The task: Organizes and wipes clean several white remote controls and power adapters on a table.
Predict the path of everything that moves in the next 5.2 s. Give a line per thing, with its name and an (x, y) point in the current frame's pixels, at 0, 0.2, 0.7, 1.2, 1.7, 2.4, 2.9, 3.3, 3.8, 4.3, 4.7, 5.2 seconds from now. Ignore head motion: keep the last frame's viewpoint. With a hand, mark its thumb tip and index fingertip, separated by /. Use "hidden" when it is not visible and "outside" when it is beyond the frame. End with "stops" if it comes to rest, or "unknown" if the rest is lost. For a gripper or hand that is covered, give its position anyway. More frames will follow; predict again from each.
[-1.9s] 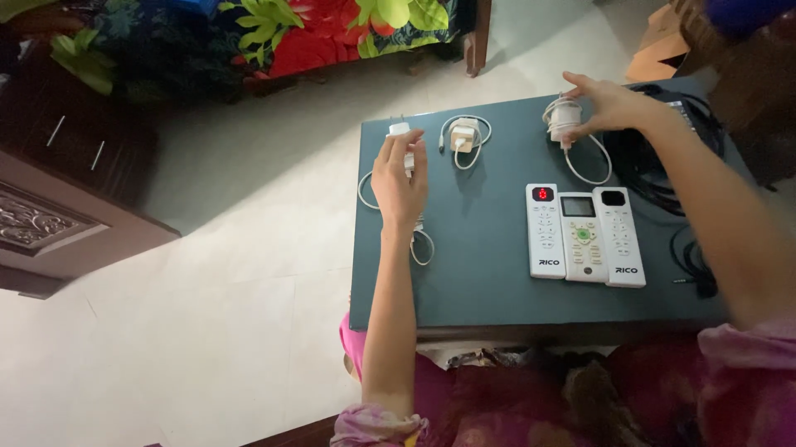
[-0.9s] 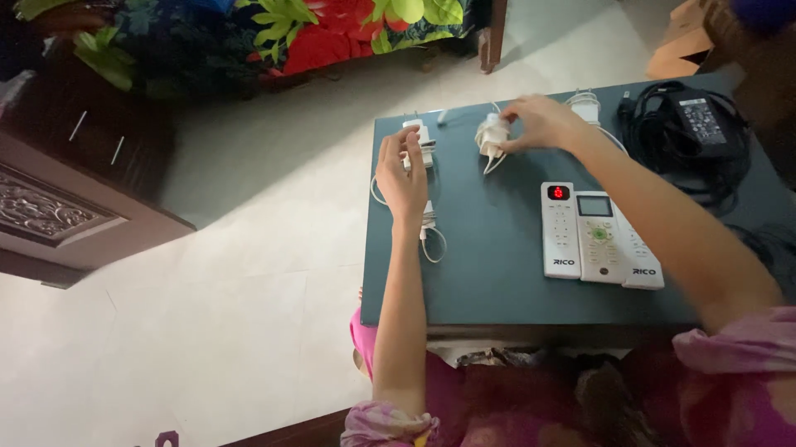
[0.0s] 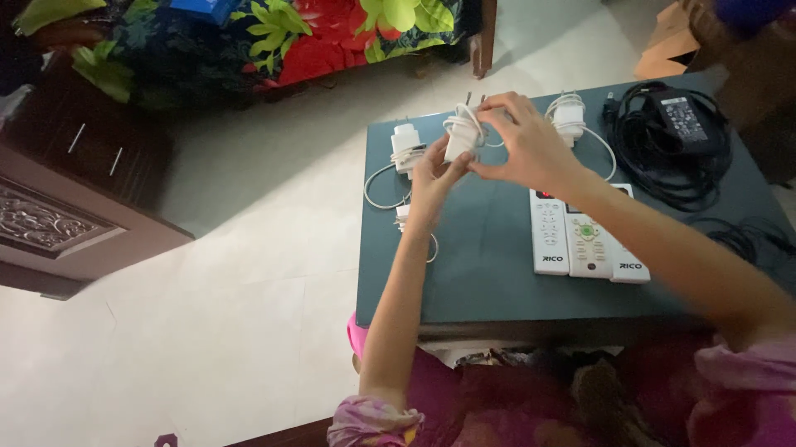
cream-white charger with wrapped cable: (463, 135) (476, 137) (492, 147) (482, 150) (479, 149) (513, 198) (499, 162) (476, 151) (490, 156) (511, 182) (458, 150) (497, 182)
left hand: (469, 157)/(457, 134) (472, 160)/(469, 135) (484, 173)/(482, 141) (490, 168)/(467, 137) (484, 166)/(476, 140) (492, 206)/(508, 187) (481, 176)/(491, 160) (454, 162)/(468, 148) (489, 177)/(473, 139) (501, 197)/(501, 162) (460, 163)/(457, 139) (484, 197)/(485, 166)
right hand: (473, 166)/(480, 116) (506, 119)/(507, 108) (515, 124)/(487, 103) (498, 139)/(495, 120) (488, 160)/(481, 142) (494, 173)/(473, 147) (510, 143)/(507, 139) (517, 144)/(495, 141) (587, 115)/(574, 127) (544, 139)/(529, 134) (567, 135)/(561, 126) (524, 189)/(500, 162)

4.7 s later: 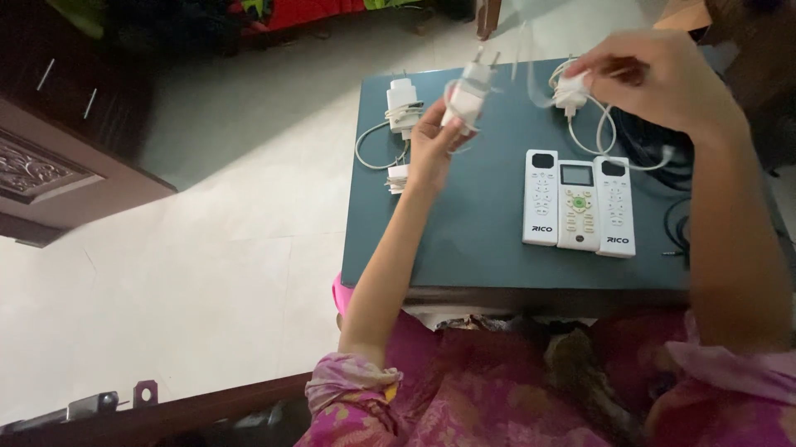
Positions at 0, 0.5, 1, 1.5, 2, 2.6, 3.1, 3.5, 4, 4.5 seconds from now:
cream-white charger with wrapped cable: (468, 97) (505, 137) (475, 102) (539, 147) (531, 96) (496, 85) (538, 133) (541, 136) (472, 81) (529, 110)
left hand: (463, 121)/(461, 95) (487, 159)/(489, 126) (476, 124)/(457, 106) (517, 166)/(511, 136) (526, 122)/(508, 87) (495, 114)/(468, 79) (522, 157)/(524, 117) (516, 157)/(523, 119) (470, 114)/(453, 100) (513, 142)/(505, 109)
right hand: (581, 94)/(575, 84) (527, 153)/(505, 123) (521, 149)/(520, 134) (531, 130)/(520, 126) (531, 122)/(530, 119) (519, 133)/(517, 120) (549, 121)/(542, 112) (549, 122)/(537, 116) (526, 123)/(525, 105) (561, 96)/(556, 91)

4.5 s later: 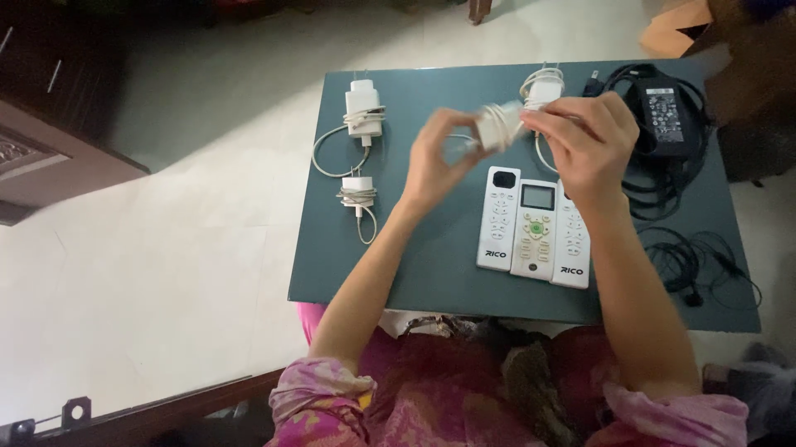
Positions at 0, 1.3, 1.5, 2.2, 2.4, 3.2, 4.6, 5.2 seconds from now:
cream-white charger with wrapped cable: (499, 125) (463, 92) (508, 140) (489, 108) (478, 102) (488, 119) (469, 127) (478, 136)
left hand: (483, 155)/(475, 120) (464, 125)/(440, 100) (495, 162)/(491, 129) (473, 138)/(465, 103) (475, 137)/(453, 113) (484, 141)/(470, 92) (467, 125)/(478, 102) (483, 147)/(486, 115)
right hand: (532, 116)/(525, 112) (509, 131)/(515, 121) (522, 128)/(532, 121) (515, 120)/(496, 109) (503, 129)/(481, 108) (480, 151)/(540, 55) (486, 148)/(489, 114) (504, 123)/(502, 108)

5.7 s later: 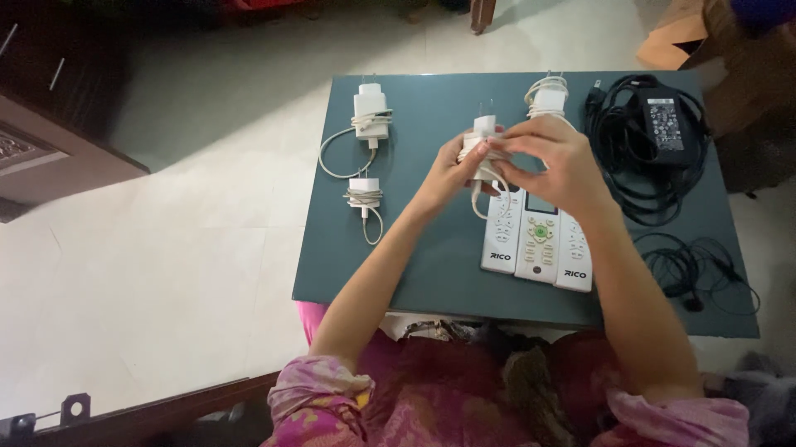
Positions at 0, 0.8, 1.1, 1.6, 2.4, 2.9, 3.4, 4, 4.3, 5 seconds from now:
left hand: (485, 143)/(498, 132) (484, 148)/(483, 115) (484, 147)/(481, 115) (477, 138)/(478, 119) (469, 132)/(473, 114) (472, 138)/(469, 119) stops
right hand: (496, 162)/(497, 141) (498, 153)/(498, 130) (496, 150)/(499, 122) (495, 147)/(497, 122) (503, 138)/(491, 117) (511, 141)/(494, 121) (505, 145)/(492, 125) (503, 142)/(493, 125) (502, 142)/(492, 125) (509, 139)/(494, 125)

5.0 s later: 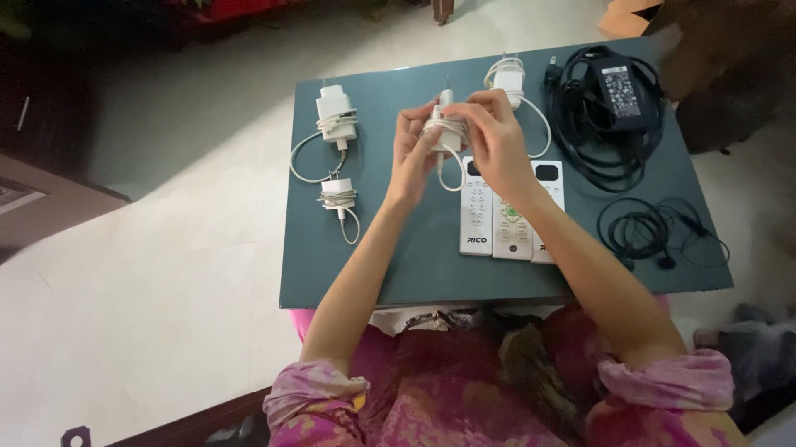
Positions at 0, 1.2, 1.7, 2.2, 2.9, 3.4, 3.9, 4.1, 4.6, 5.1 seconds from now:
cream-white charger with wrapped cable: (444, 127) (455, 124) (443, 125) (448, 133) (446, 138) (439, 129) (439, 131) (438, 135) (435, 134) (434, 105)
left hand: (435, 127)/(433, 107) (438, 132)/(442, 127) (428, 126)/(433, 117) (435, 133)/(442, 127) (435, 137)/(439, 126) (430, 133)/(428, 116) (449, 144)/(425, 95) (457, 151)/(431, 104) (457, 145)/(434, 108) (441, 133)/(425, 88)
right hand: (465, 125)/(447, 113) (477, 114)/(464, 106) (468, 123)/(454, 109) (474, 124)/(453, 120) (471, 128)/(452, 122) (459, 126)/(456, 100) (458, 160)/(450, 97) (463, 164)/(443, 114) (454, 169)/(441, 119) (475, 138)/(489, 75)

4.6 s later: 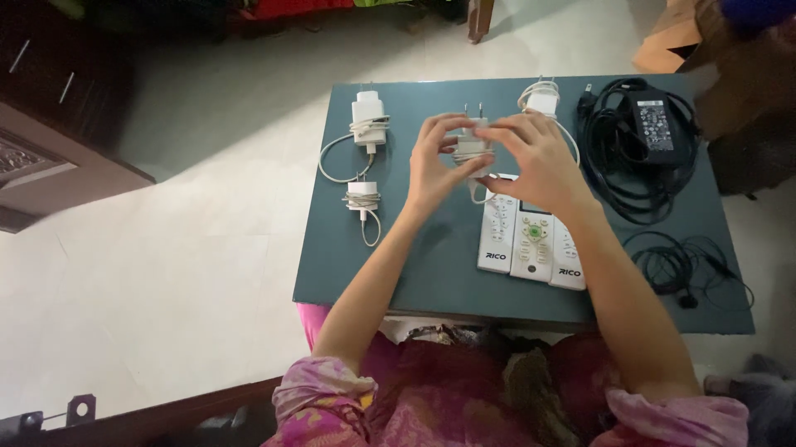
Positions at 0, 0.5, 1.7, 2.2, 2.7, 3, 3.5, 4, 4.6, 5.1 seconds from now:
cream-white charger with wrapped cable: (471, 147) (472, 118) (480, 118) (480, 118) (480, 118) (480, 118) (480, 118) (485, 116) (471, 116) (476, 115)
large white charger with wrapped cable: (368, 119) (368, 119) (368, 119) (368, 119) (394, 121) (405, 123) (407, 122) stops
left hand: (490, 159)/(471, 121) (475, 146)/(464, 101) (467, 75)/(454, 47) (379, 155)/(356, 98) (393, 148)/(379, 102) (404, 149)/(392, 105) (401, 161)/(389, 101) (386, 132)/(375, 94) stops
right hand: (485, 182)/(479, 133) (510, 154)/(532, 95) (621, 84)/(590, 70) (600, 97)/(571, 91) (587, 104)/(558, 98) (584, 104)/(554, 100) (549, 110)/(540, 103) (475, 143)/(479, 82) (459, 143)/(468, 95) (488, 88)/(482, 85)

